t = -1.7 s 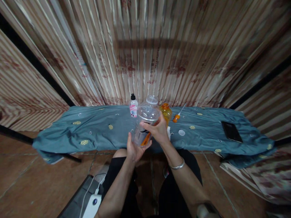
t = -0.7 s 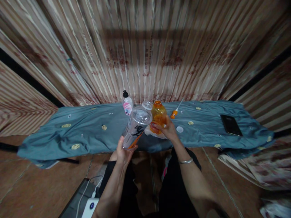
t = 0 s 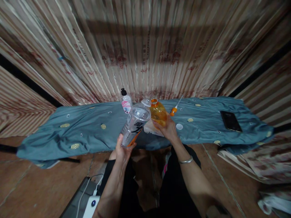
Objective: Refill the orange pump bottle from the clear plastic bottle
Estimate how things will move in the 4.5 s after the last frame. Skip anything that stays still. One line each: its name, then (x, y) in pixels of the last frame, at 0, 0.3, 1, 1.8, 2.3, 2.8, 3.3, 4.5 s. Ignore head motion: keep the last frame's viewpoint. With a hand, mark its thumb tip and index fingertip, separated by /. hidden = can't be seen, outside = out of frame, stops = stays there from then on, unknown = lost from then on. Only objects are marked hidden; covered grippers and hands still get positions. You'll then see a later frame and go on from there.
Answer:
large clear plastic bottle: (135, 125) (134, 125) (130, 123) (130, 121) (129, 118) (128, 119) stops
left hand: (122, 133)/(127, 132) (121, 133)/(126, 132) (118, 135)/(117, 129) (122, 136)/(113, 126) (122, 132)/(111, 122) (121, 132)/(116, 126) (121, 134)/(114, 128) (126, 136)/(116, 130)

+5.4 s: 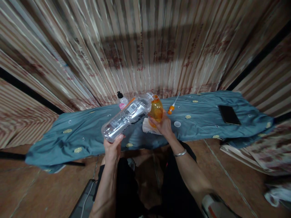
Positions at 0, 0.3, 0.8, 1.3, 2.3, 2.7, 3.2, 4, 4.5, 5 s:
large clear plastic bottle: (126, 118) (126, 114) (127, 107) (128, 110) (125, 116) stops
left hand: (124, 134)/(115, 128) (123, 128)/(117, 123) (117, 117)/(114, 114) (119, 120)/(116, 117) (117, 127)/(112, 122) (119, 126)/(113, 122) (120, 126)/(112, 121) (120, 126)/(112, 121) (120, 126)/(110, 118) (121, 126)/(110, 118)

